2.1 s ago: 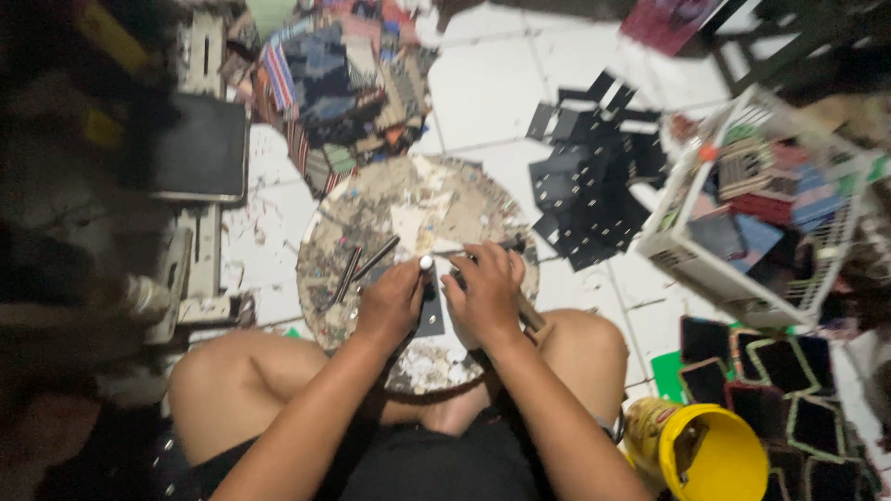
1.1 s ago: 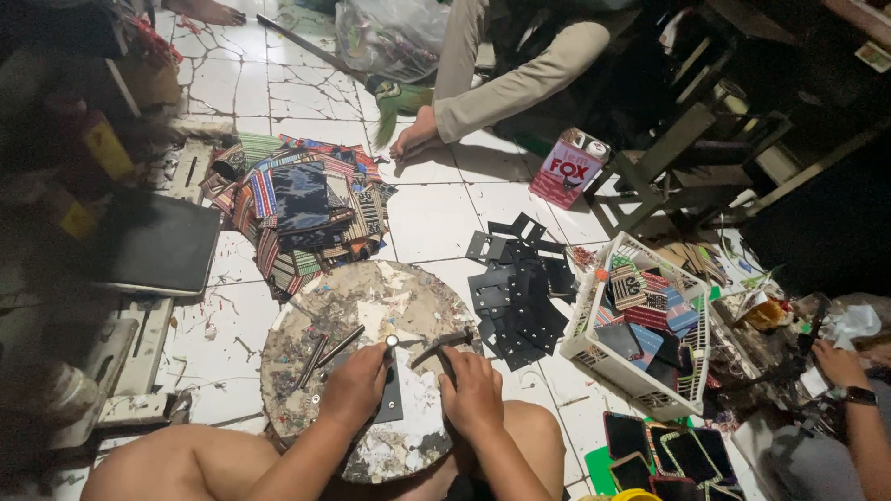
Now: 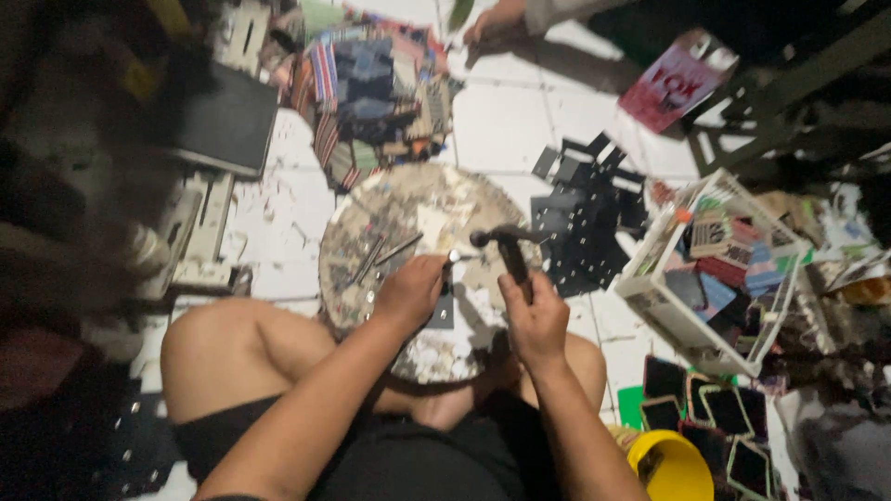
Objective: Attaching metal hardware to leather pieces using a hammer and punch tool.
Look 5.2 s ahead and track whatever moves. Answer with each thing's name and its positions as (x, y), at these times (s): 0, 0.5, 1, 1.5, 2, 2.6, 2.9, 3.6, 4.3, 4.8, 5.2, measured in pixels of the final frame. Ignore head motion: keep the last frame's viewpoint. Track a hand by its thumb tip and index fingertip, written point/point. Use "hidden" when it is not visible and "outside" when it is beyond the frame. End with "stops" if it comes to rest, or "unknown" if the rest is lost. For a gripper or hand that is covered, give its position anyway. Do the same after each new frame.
hammer with wooden handle: (511, 256) (485, 260) (526, 268) (509, 292) (538, 292) (538, 292) (538, 292) (538, 292) (538, 292) (538, 292) (524, 289)
metal punch tool: (450, 262) (446, 265) (449, 263) (444, 258) (433, 255) (429, 249) (431, 249) (440, 257) (435, 251) (437, 256) (444, 260)
left hand: (440, 276)/(444, 272) (439, 280)/(442, 268) (437, 279)/(443, 265) (437, 276)/(438, 271) (441, 265)/(442, 260) (436, 259)/(440, 255) (439, 259)/(443, 254) (447, 266)/(446, 262) (443, 262)/(446, 256) (447, 267)/(445, 264) (444, 272)/(442, 270)
right hand: (508, 278)/(514, 287) (477, 283)/(499, 294) (515, 288)/(517, 298) (492, 298)/(502, 286) (453, 281)/(453, 272) (453, 277)/(453, 269) (452, 277)/(452, 271) (453, 277)/(453, 272) (452, 283)/(455, 272) (523, 293)/(530, 284) (516, 328)/(529, 312)

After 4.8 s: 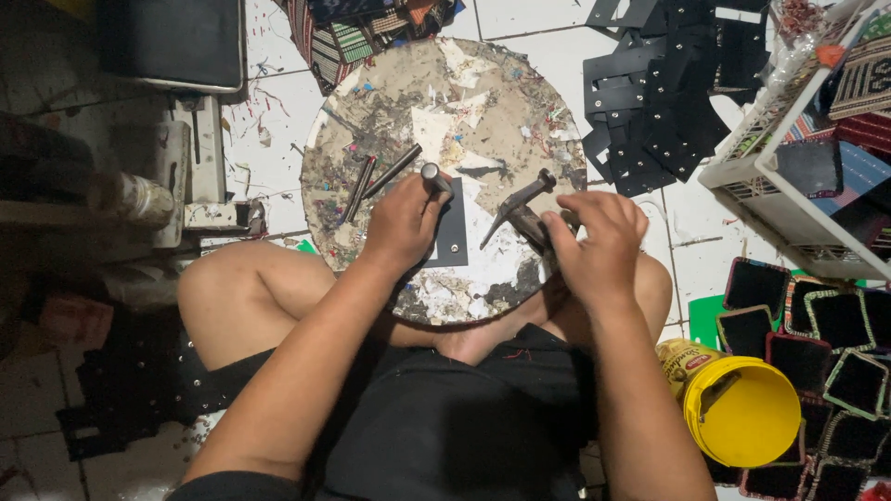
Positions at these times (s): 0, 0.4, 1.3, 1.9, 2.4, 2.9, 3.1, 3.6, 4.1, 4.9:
left hand: (445, 193)/(444, 188) (445, 197)/(444, 194) (441, 194)/(443, 190) (444, 190)/(447, 184) (443, 198)/(444, 193) (433, 187)/(436, 172) (428, 185)/(431, 173) (439, 188)/(440, 176) (439, 186)/(440, 175) (443, 197)/(444, 191)
right hand: (549, 217)/(559, 204) (543, 257)/(560, 236) (538, 247)/(555, 232) (537, 245)/(555, 231) (536, 246)/(554, 231) (535, 247)/(554, 231) (534, 248)/(553, 231) stops

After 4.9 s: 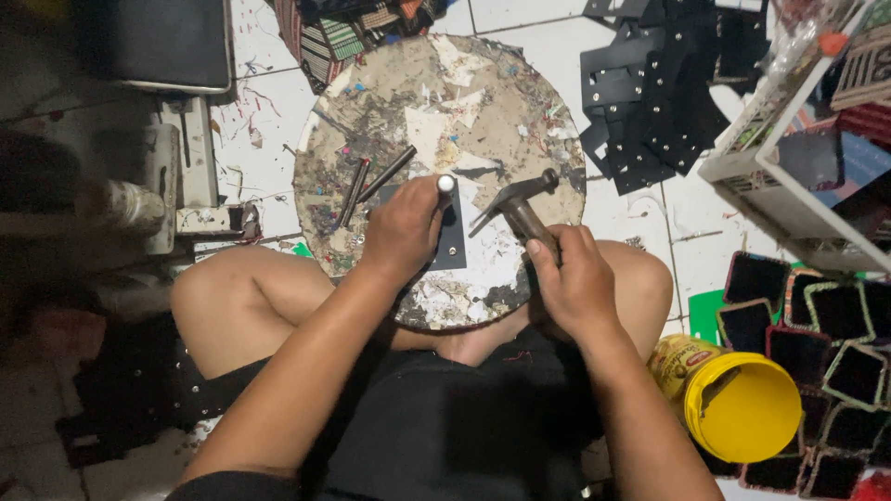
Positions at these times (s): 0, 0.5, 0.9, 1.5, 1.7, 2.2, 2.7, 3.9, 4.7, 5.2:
hammer with wooden handle: (525, 218) (492, 199) (512, 180) (489, 190) (560, 187) (553, 176) (540, 209) stops
metal punch tool: (444, 192) (447, 190) (450, 187) (449, 190) (452, 183) (444, 185) (383, 218) (343, 307) (321, 299) (335, 303)
black slotted leather piece: (447, 232) (447, 232) (447, 232) (447, 232) (447, 232) (447, 232) (438, 264) (436, 381) (430, 326) (400, 307)
left hand: (440, 201)/(440, 195) (441, 207)/(440, 198) (438, 204)/(439, 199) (439, 207)/(442, 193) (439, 207)/(441, 193) (435, 203)/(437, 194) (393, 230)/(412, 213) (392, 335)/(367, 328) (373, 313)/(346, 310) (387, 318)/(362, 315)
right hand: (530, 248)/(546, 237) (496, 228)/(516, 237) (504, 230)/(523, 234) (485, 225)/(522, 232) (511, 233)/(535, 235) (545, 202)/(566, 203) (416, 299)/(442, 249) (444, 363)/(429, 347) (448, 321)/(447, 308) (407, 354)/(391, 341)

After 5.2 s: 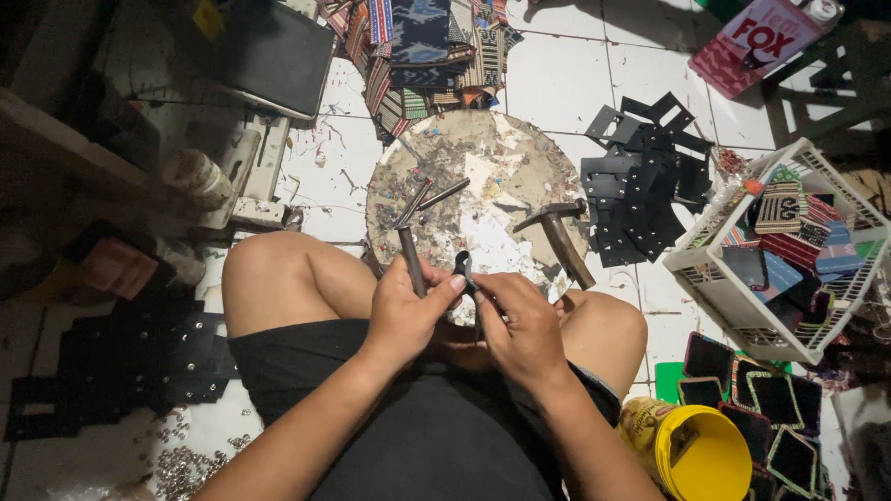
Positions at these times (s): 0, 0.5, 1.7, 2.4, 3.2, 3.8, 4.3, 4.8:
metal punch tool: (412, 260) (423, 271) (359, 246) (370, 251) (403, 290) (358, 286) (369, 311) (263, 342)
black slotted leather piece: (464, 273) (480, 290) (430, 272) (432, 295) (428, 326) (405, 288) (406, 285) (303, 340)
left hand: (453, 278)/(428, 277) (468, 292)/(442, 289) (411, 243)/(384, 254) (421, 259)/(392, 262) (426, 302)/(413, 318) (374, 284)/(383, 302) (388, 316)/(391, 323) (303, 357)/(300, 345)
right hand: (477, 293)/(469, 280) (484, 298)/(487, 290) (447, 302)/(453, 296) (462, 302)/(451, 282) (436, 301)/(430, 305) (420, 317)/(415, 309) (421, 311)/(430, 321) (390, 343)/(388, 329)

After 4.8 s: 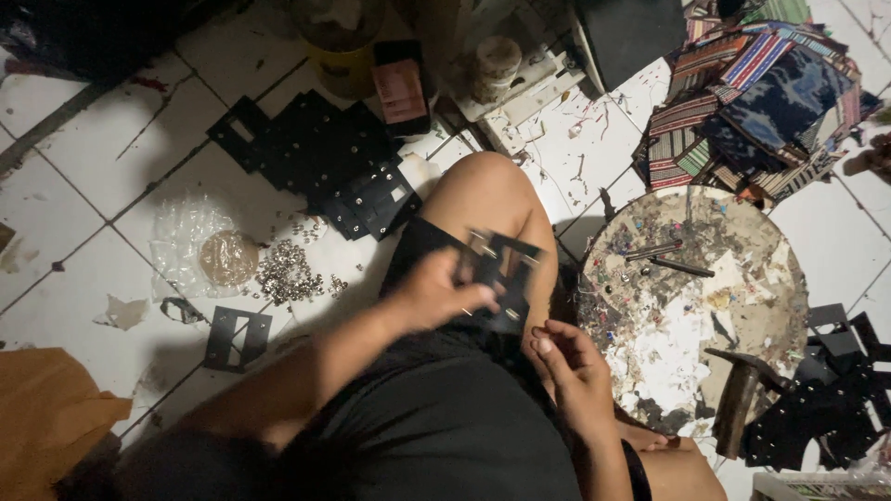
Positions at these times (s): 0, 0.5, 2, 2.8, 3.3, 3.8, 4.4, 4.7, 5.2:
metal punch tool: (469, 253) (277, 175) hidden (427, 205) (452, 224) (456, 231) (459, 235) (463, 236) (675, 311)
black slotted leather piece: (498, 281) (313, 145) hidden hidden hidden hidden hidden hidden hidden
black slotted leather piece: hidden hidden (802, 437) (806, 423) (843, 453) (690, 349) stops
left hand: (490, 294)/(490, 281) (316, 175)/(286, 174) (502, 373)/(494, 378) (463, 253)/(454, 242) (464, 232)/(443, 235) (470, 235)/(451, 236) (473, 236)/(456, 241) (483, 244)/(464, 248) (660, 327)/(679, 299)
right hand: (547, 342)/(547, 326) (557, 351)/(555, 340) (768, 411)/(777, 418) (806, 436)/(804, 436) (869, 495)/(882, 498) (683, 378)/(691, 376) (618, 285)/(624, 286) (639, 302)/(640, 305) (688, 420)/(692, 422)

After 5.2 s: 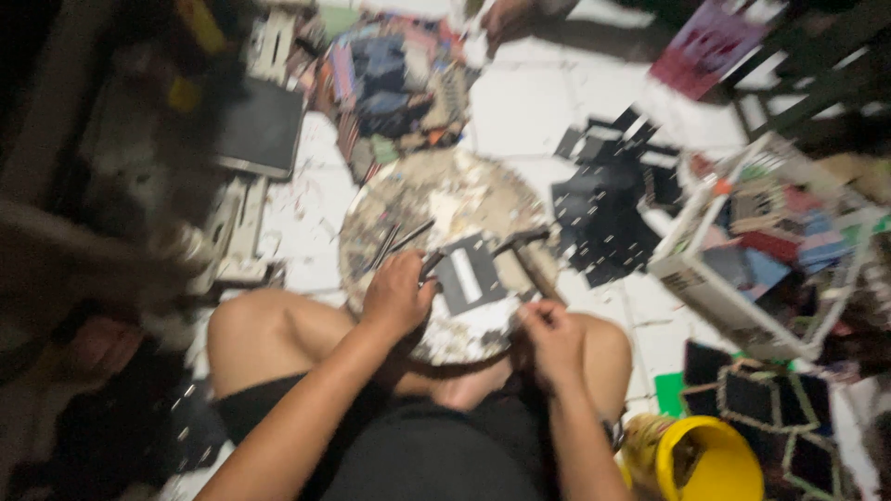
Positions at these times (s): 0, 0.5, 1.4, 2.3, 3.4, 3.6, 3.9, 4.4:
metal punch tool: (427, 266) (447, 251) (394, 291) (426, 355) (338, 341) (337, 341) (336, 327) (354, 322)
black slotted leather piece: (466, 276) (472, 282) (466, 317) (468, 369) (403, 353) (406, 350) (403, 341) (399, 346)
left hand: (432, 284)/(421, 257) (450, 275)/(440, 272) (450, 310)/(420, 316) (460, 386)/(446, 361) (372, 351)/(351, 352) (372, 348)/(352, 351) (371, 335)/(352, 338) (395, 334)/(371, 335)
right hand: (521, 313)/(526, 311) (505, 321)/(507, 317) (473, 332)/(480, 322) (485, 361)/(482, 354) (385, 305)/(385, 295) (410, 281)/(411, 275) (430, 307)/(432, 288) (406, 332)/(405, 321)

